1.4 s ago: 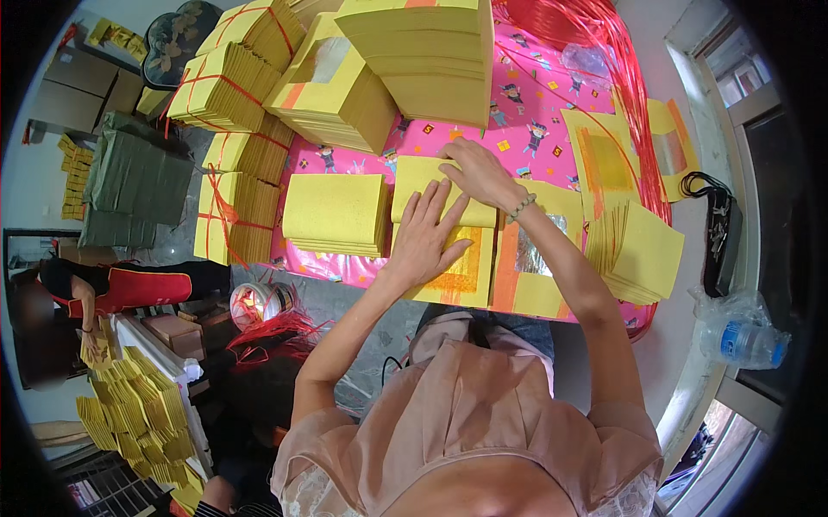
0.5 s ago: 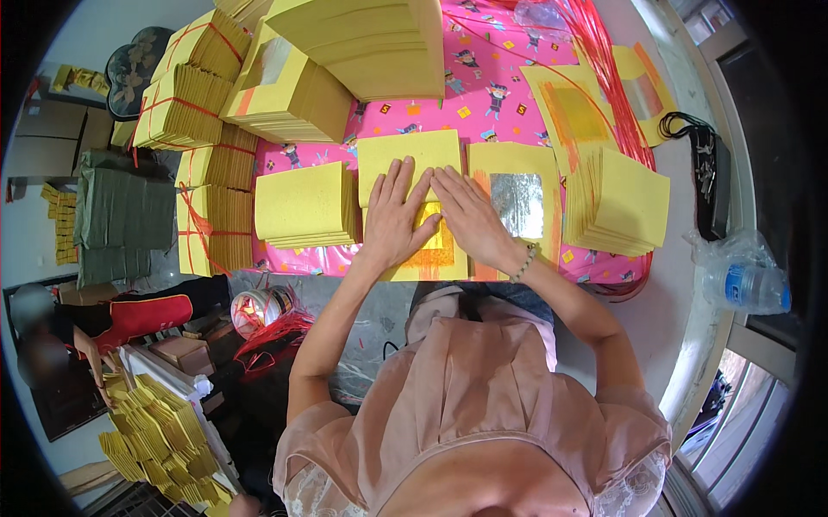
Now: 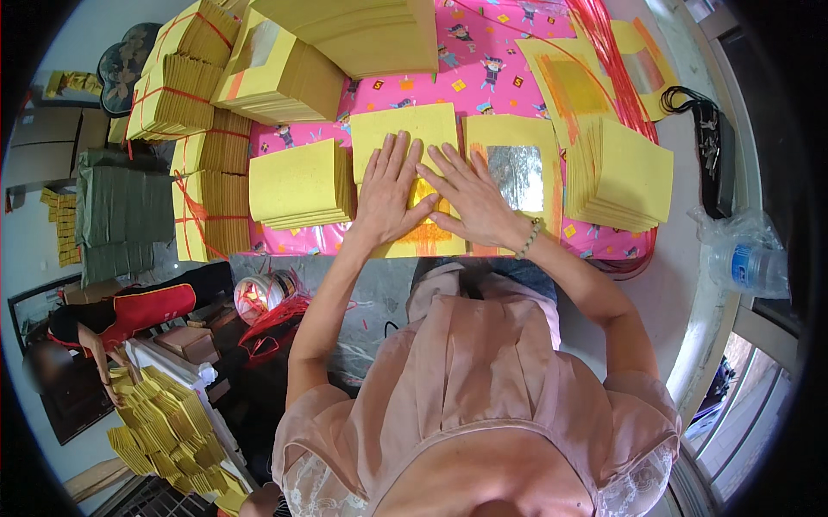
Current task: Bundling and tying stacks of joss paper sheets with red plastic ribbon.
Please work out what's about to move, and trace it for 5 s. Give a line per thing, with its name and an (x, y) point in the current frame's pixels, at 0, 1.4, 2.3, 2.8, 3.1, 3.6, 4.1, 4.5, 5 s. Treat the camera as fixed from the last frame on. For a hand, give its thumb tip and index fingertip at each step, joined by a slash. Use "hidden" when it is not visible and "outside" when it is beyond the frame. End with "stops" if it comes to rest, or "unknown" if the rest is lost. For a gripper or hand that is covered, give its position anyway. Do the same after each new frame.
bunch of yellow gold-foil joss paper: (404, 142) (402, 141) (345, 139) (291, 175) (304, 181) (303, 184) (305, 184) (311, 183) (297, 181)
left hand: (436, 196)/(418, 142) (418, 201)/(405, 169) (331, 169)/(339, 156) (264, 192)/(242, 191) (279, 197)/(264, 195) (278, 201)/(264, 197) (316, 193)/(300, 173) (318, 193)/(299, 169) (325, 188)/(314, 167)
right hand: (434, 215)/(422, 165) (440, 173)/(435, 157) (396, 117)/(403, 81) (315, 153)/(314, 122) (325, 160)/(322, 135) (328, 163)/(322, 140) (332, 169)/(321, 141) (395, 165)/(387, 147) (465, 255)/(461, 225)

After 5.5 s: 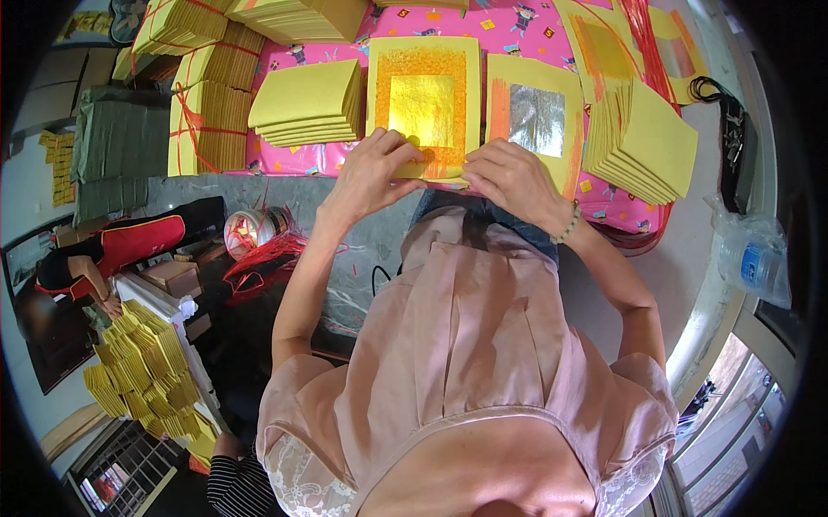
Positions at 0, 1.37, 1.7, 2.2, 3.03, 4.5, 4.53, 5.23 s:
bunch of yellow gold-foil joss paper: (423, 110) (423, 109) (423, 108) (423, 108) (423, 105) (425, 71) stops
left hand: (422, 189)/(420, 160) (423, 184)/(414, 156) (421, 183)/(414, 155) (421, 182)/(413, 156) (421, 180)/(417, 156) (456, 129)/(446, 77) stops
right hand: (473, 179)/(475, 171) (471, 169)/(475, 164) (471, 168)/(474, 164) (470, 166)/(476, 163) (461, 169)/(463, 155) (437, 39)/(441, 35) (435, 40)/(439, 37) (432, 51)/(431, 39)

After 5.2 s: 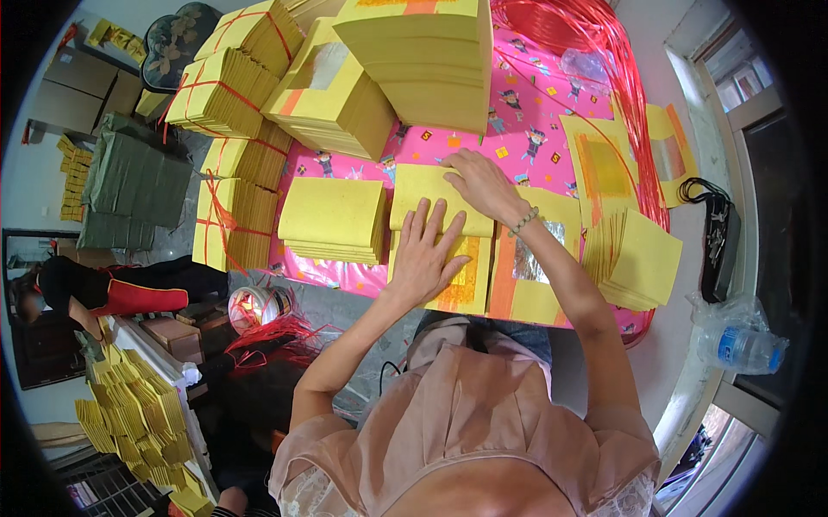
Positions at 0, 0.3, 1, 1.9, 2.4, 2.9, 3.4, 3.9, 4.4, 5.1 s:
bunch of yellow gold-foil joss paper: (442, 199) (442, 200) (443, 200) (442, 198) (444, 190) (435, 172) (332, 191) (335, 210) (336, 215) (338, 217)
left hand: (466, 258)/(463, 214) (466, 257)/(461, 215) (459, 265)/(442, 213) (448, 253)/(429, 207) (447, 223)/(444, 215) (415, 198)/(416, 188) (295, 200)/(273, 192) (306, 217)/(288, 209) (305, 220)/(288, 211) (351, 230)/(336, 202)
right hand: (450, 178)/(450, 164) (471, 225)/(464, 196) (461, 276)/(457, 227) (468, 248)/(459, 217) (474, 223)/(473, 207) (484, 185)/(497, 153) (369, 180)/(383, 144) (365, 201)/(374, 170) (368, 205)/(375, 174) (373, 209)/(380, 177)

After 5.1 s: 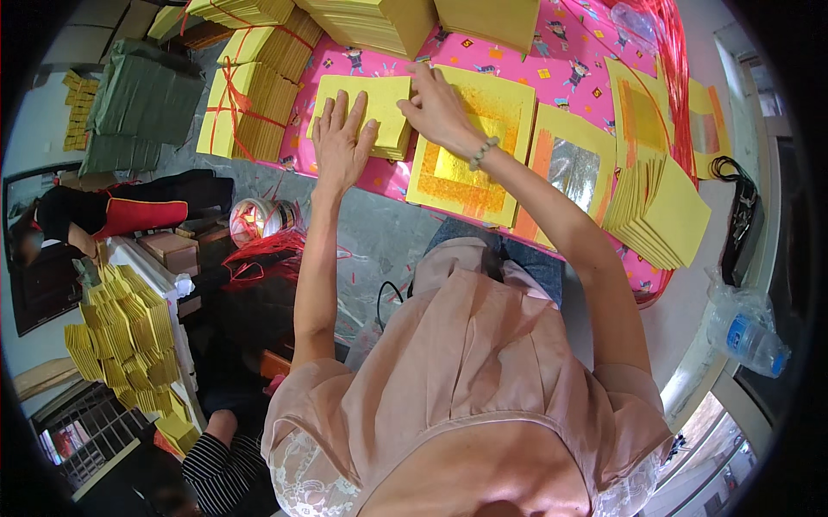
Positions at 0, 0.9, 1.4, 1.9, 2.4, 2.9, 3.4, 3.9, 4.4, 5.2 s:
bunch of yellow gold-foil joss paper: (471, 146) (471, 146) (472, 145) (471, 145) (472, 144) (476, 129) (476, 107) stops
left hand: (375, 125)/(362, 95) (378, 113)/(377, 90) (455, 214)/(460, 190) (451, 208)/(456, 189) (453, 209)/(459, 187) (458, 178)/(478, 161) (494, 165)/(498, 116) (497, 157)/(498, 108) stops
right hand: (402, 104)/(414, 75) (497, 224)/(498, 201) (501, 214)/(502, 207) (499, 208)/(501, 205) (499, 205)/(502, 205) (512, 176)/(514, 166) (514, 89)/(520, 87) (480, 80)/(485, 71) (479, 83)/(485, 76) (503, 135)/(505, 106)

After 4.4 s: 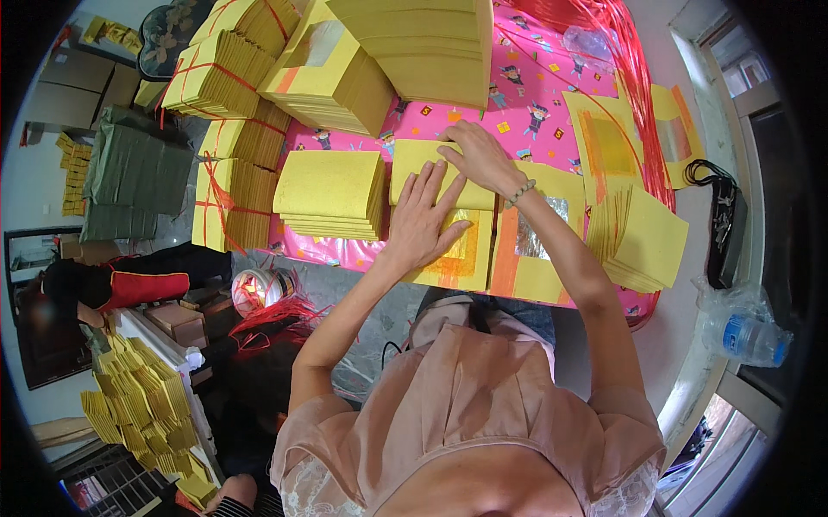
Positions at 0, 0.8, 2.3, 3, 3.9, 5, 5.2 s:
bunch of yellow gold-foil joss paper: (444, 174) (442, 174) (444, 176) (443, 166) (345, 153) (333, 189) (334, 190)
right hand: (442, 150)/(448, 140) (470, 200)/(469, 170) (471, 250)/(470, 201) (474, 203)/(474, 185) (398, 146)/(414, 108) (367, 181)/(377, 145) (367, 180)/(377, 145)

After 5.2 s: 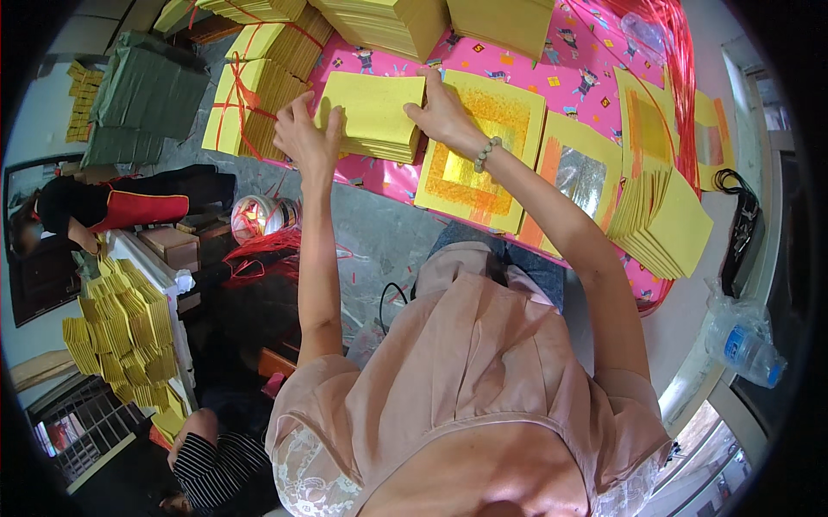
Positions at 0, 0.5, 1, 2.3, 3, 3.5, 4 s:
bunch of yellow gold-foil joss paper: (481, 151) (481, 151) (481, 151) (480, 148) (482, 141) (483, 119) (485, 112)
left hand: (330, 109)/(311, 96) (389, 118)/(370, 87) (382, 107)/(373, 84) (466, 210)/(473, 184) (470, 193)/(468, 178) (499, 184)/(513, 146) (508, 165)/(509, 115)
right hand: (406, 103)/(422, 71) (417, 105)/(434, 72) (513, 215)/(515, 192) (508, 216)/(508, 191) (511, 198)/(514, 184) (530, 121)/(533, 121) (528, 89)/(539, 88)

